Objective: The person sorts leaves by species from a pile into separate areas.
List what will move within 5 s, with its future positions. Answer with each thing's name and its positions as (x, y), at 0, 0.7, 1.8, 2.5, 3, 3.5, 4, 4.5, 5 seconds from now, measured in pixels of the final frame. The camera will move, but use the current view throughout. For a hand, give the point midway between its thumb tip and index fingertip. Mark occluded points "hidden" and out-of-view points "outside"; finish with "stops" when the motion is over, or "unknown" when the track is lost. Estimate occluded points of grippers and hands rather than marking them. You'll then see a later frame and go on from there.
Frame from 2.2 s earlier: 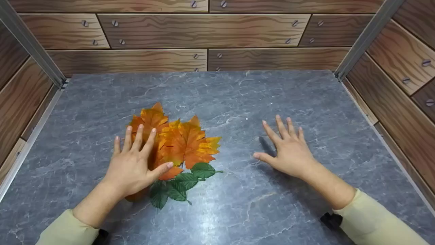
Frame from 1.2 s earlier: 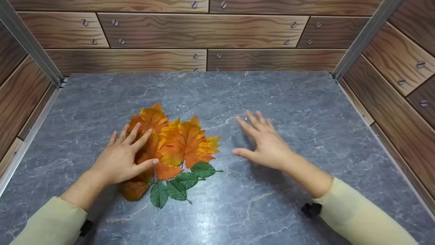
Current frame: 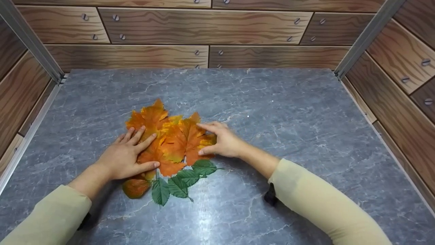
orange maple leaf: (189, 139) (190, 137) (202, 115) (256, 83) (286, 87) (290, 92) stops
right hand: (205, 141) (204, 140) (221, 110) (272, 86) (303, 88) (308, 95) (309, 96) stops

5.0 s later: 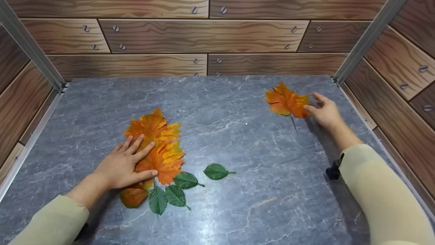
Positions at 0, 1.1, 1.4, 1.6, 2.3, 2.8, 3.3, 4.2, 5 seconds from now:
orange maple leaf: (157, 160) (157, 160) (157, 160) (157, 160) (156, 160) (155, 161) (155, 148) (205, 84) (243, 91)
right hand: (310, 103) (285, 123) unknown

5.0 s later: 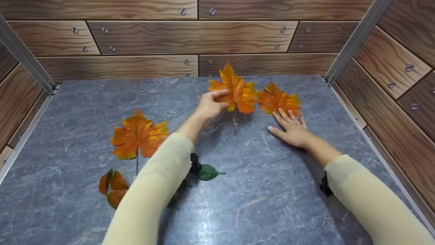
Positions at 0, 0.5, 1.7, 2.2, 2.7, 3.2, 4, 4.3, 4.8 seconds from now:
orange maple leaf: (233, 91) (235, 104) stops
orange maple leaf: (139, 136) (139, 136) (139, 136) (139, 136) (139, 136) (139, 136) (134, 133) (128, 129) (129, 117)
left hand: (235, 103) (236, 113) (232, 112) (205, 100) (146, 111) (132, 133) (139, 139) (135, 136) (137, 122)

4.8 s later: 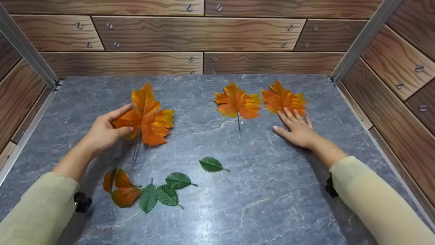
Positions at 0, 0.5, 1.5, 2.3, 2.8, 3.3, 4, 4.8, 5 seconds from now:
orange maple leaf: (145, 118) (157, 94) (191, 101) (193, 103) stops
left hand: (142, 119) (155, 97) (188, 102) (191, 105) (191, 107) (191, 108) (188, 110) (189, 132) (190, 133)

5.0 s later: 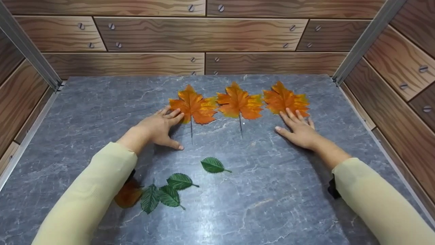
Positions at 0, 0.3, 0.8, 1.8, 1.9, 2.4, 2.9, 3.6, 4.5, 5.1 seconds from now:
small green leaf: (213, 165) (213, 165) (213, 165) (213, 165) (213, 165) (212, 165) (217, 162) (270, 137) (275, 140) (276, 141)

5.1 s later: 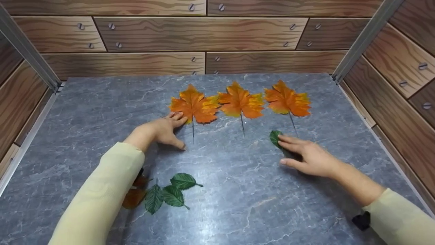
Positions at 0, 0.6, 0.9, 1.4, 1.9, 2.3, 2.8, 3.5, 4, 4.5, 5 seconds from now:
small green leaf: (183, 181) (183, 181) (183, 181) (183, 181) (185, 181) (185, 180) (186, 175) (209, 144) (228, 134) (236, 129) (240, 128)
left hand: (195, 135) (196, 132) (196, 129) (186, 159) (195, 178) (192, 182) (194, 178) (214, 146) (236, 139) (247, 134) (251, 132)

